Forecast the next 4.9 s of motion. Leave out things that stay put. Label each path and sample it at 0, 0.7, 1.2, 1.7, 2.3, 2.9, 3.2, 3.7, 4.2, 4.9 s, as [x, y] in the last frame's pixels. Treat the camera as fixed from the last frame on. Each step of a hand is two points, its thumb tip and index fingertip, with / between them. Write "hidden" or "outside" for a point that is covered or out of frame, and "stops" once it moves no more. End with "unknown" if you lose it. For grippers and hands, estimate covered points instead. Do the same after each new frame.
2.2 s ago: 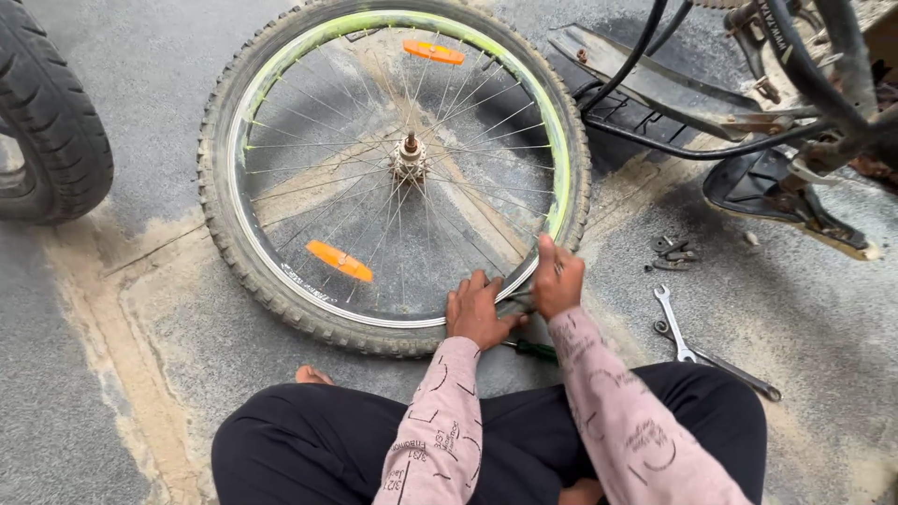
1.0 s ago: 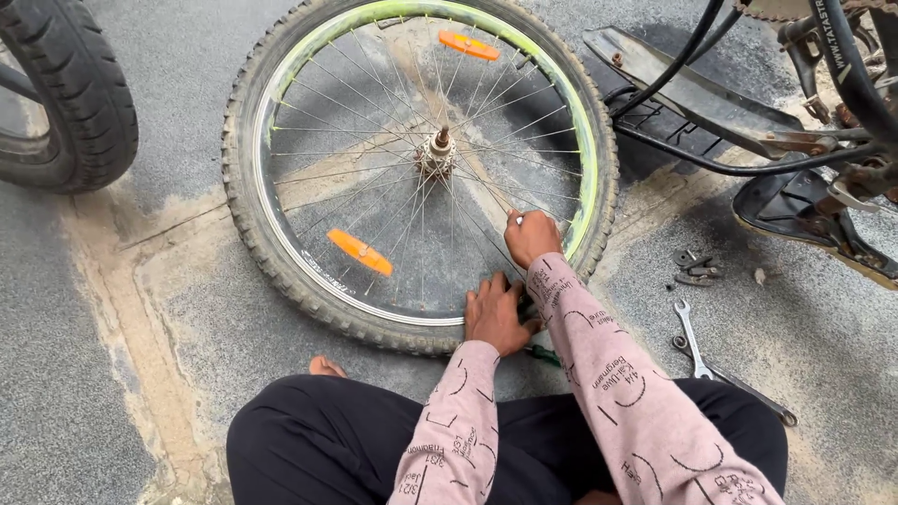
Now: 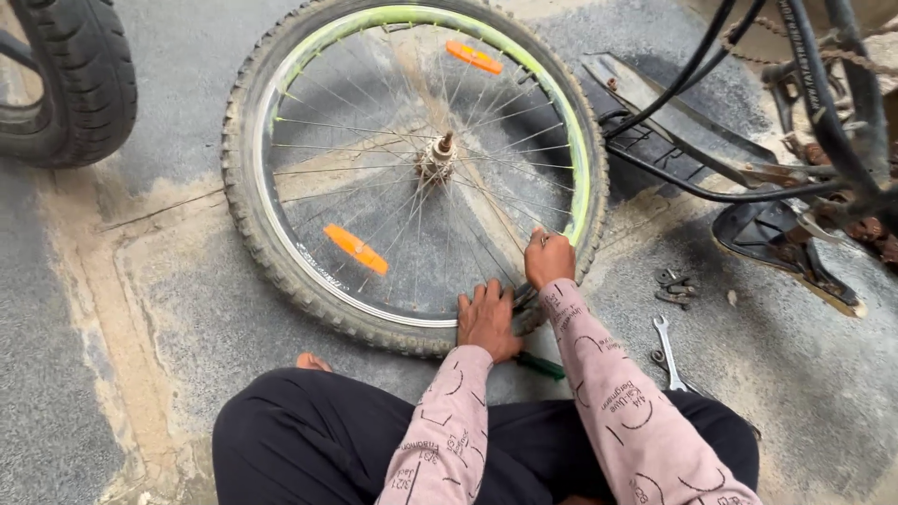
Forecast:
silver wrench: [542, 245] [531, 243] [541, 269] [523, 251] [518, 246] [515, 247] [518, 247] [519, 247] [505, 257] [493, 255]
left hand: [518, 339]/[508, 298] [520, 306]/[512, 299] [520, 306]/[511, 297] [537, 336]/[514, 293] [520, 345]/[511, 297] [517, 340]/[510, 300] [517, 339]/[509, 305] [516, 338]/[510, 306] [515, 338]/[510, 316] [520, 341]/[514, 309]
right hand: [535, 226]/[537, 245] [515, 219]/[524, 240] [528, 269]/[535, 281] [509, 252]/[522, 266] [503, 250]/[517, 263] [507, 247]/[517, 262] [508, 247]/[518, 260] [507, 249]/[521, 265] [493, 254]/[510, 268] [484, 259]/[501, 271]

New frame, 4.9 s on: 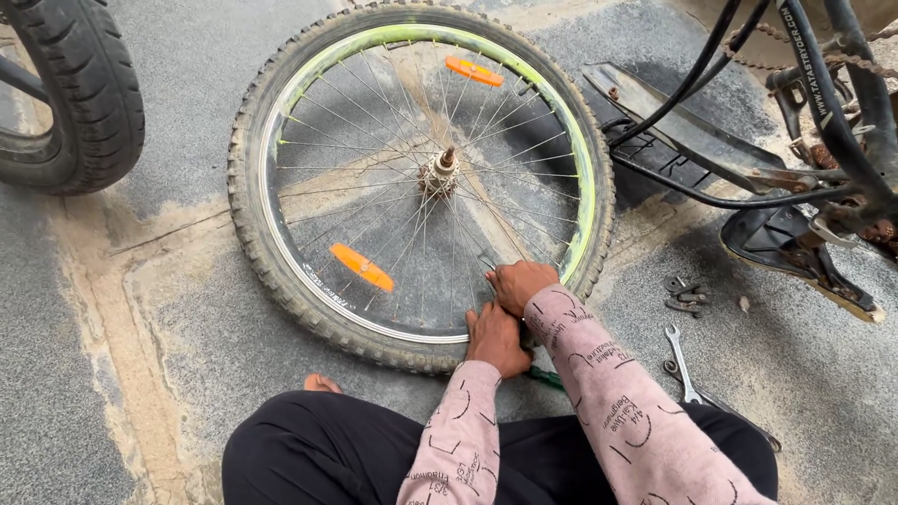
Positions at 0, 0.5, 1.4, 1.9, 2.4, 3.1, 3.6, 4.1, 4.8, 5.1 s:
bicycle wheel with green rim and orange reflectors: [432, 181] [431, 179] [431, 178] [429, 178] [430, 179] [458, 186] [448, 197] [445, 193] [437, 188] [437, 189]
silver wrench: [495, 268] [496, 269] [495, 272] [489, 269] [493, 270] [596, 320] stops
green-handled screwdriver: [546, 376] [546, 376] [546, 376] [546, 376] [555, 380] [566, 386] [578, 393] [564, 373] [532, 366] [527, 360]
left hand: [526, 355]/[519, 322] [528, 354]/[518, 314] [541, 347]/[526, 303] [543, 348]/[523, 303] [545, 348]/[524, 297] [505, 385]/[490, 326] [449, 375]/[458, 351] [514, 377]/[492, 330] [508, 364]/[484, 334] [504, 365]/[484, 333]
right hand: [486, 273]/[504, 284] [486, 274]/[506, 285] [485, 273]/[504, 286] [486, 274]/[504, 284] [490, 270]/[503, 281] [560, 397]/[582, 376] [564, 402]/[570, 393] [548, 373]/[547, 349] [521, 377]/[525, 360] [514, 370]/[522, 366]

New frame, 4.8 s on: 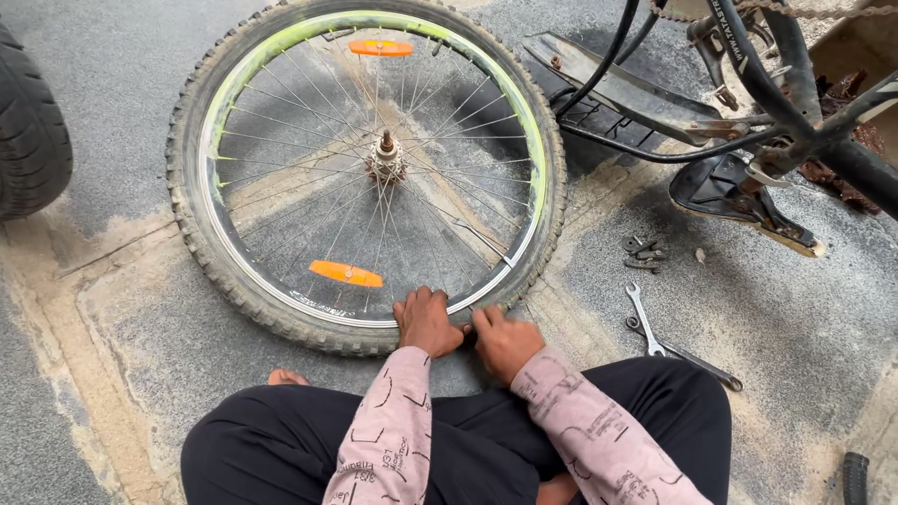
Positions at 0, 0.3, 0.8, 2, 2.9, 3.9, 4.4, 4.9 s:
green-handled screwdriver: [480, 324] [477, 320] [499, 323] [499, 303] [489, 266] [484, 249] [528, 328] [516, 322]
left hand: [468, 330]/[443, 304] [464, 332]/[443, 304] [469, 331]/[445, 304] [470, 329]/[444, 306] [472, 323]/[444, 298] [477, 317]/[446, 296] [479, 317]/[447, 297] [492, 324]/[472, 279]
right hand: [478, 339]/[480, 323] [473, 335]/[480, 329] [491, 324]/[494, 307] [499, 313]/[502, 314] [493, 279]/[497, 268] [489, 264]/[498, 253] [521, 326]/[529, 311] [509, 325]/[511, 300]

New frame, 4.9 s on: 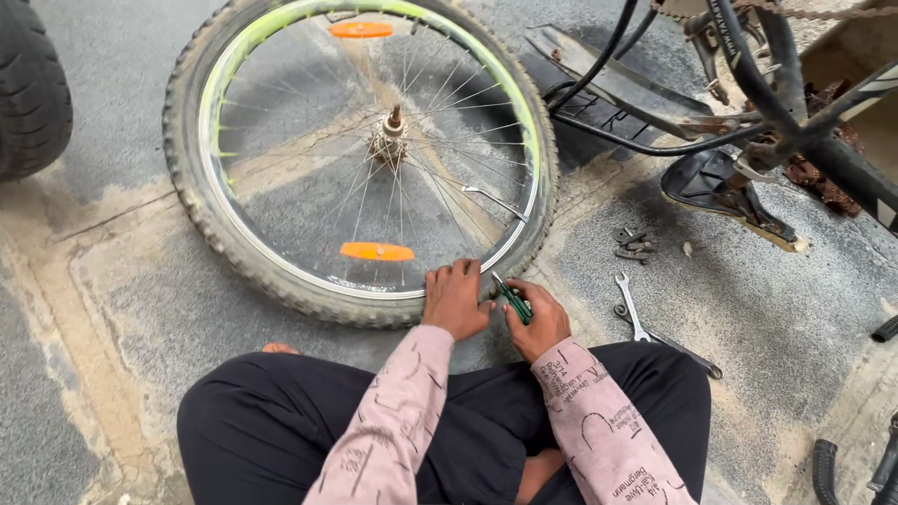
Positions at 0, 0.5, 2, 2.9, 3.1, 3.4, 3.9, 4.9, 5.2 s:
green-handled screwdriver: [515, 302] [513, 289] [485, 269] [505, 294] [498, 293] [495, 287] [480, 260] [512, 280] [512, 277]
right hand: [508, 305]/[511, 281] [505, 287]/[507, 272] [480, 270]/[487, 260] [492, 292]/[503, 282] [491, 294]/[503, 286] [486, 286]/[496, 281] [486, 262]/[487, 257] [506, 285]/[514, 276] [506, 280]/[516, 278]

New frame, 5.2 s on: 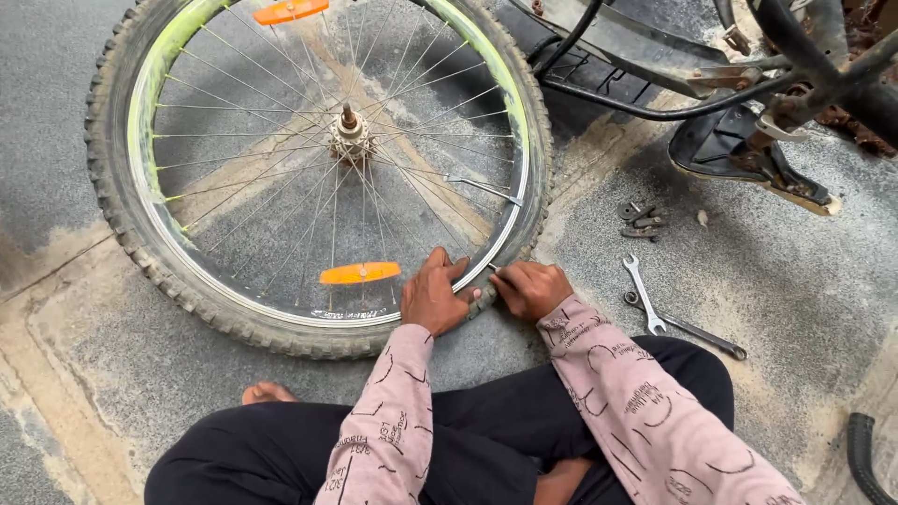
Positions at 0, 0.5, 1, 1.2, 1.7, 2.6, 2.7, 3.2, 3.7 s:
bicycle wheel with green rim and orange reflectors: [338, 147] [345, 144] [343, 141] [341, 145] [357, 152] [350, 143] [347, 143] [345, 147] [343, 150]
green-handled screwdriver: [501, 275] [478, 253] [480, 238] [529, 277] [543, 290] [504, 291] [501, 292] stops
left hand: [480, 295]/[468, 261] [479, 296]/[468, 258] [481, 302]/[468, 256] [484, 303]/[468, 258] [497, 301]/[470, 252] [464, 331]/[443, 271] [463, 331]/[441, 272] [462, 331]/[436, 281] [468, 331]/[435, 286]
right hand: [495, 279]/[506, 275] [487, 250]/[484, 244] [478, 242]/[484, 229] [507, 297]/[524, 277] [531, 287]/[543, 272] [496, 294]/[504, 277] [495, 298]/[500, 277] [492, 301]/[494, 280] [489, 299]/[494, 282]

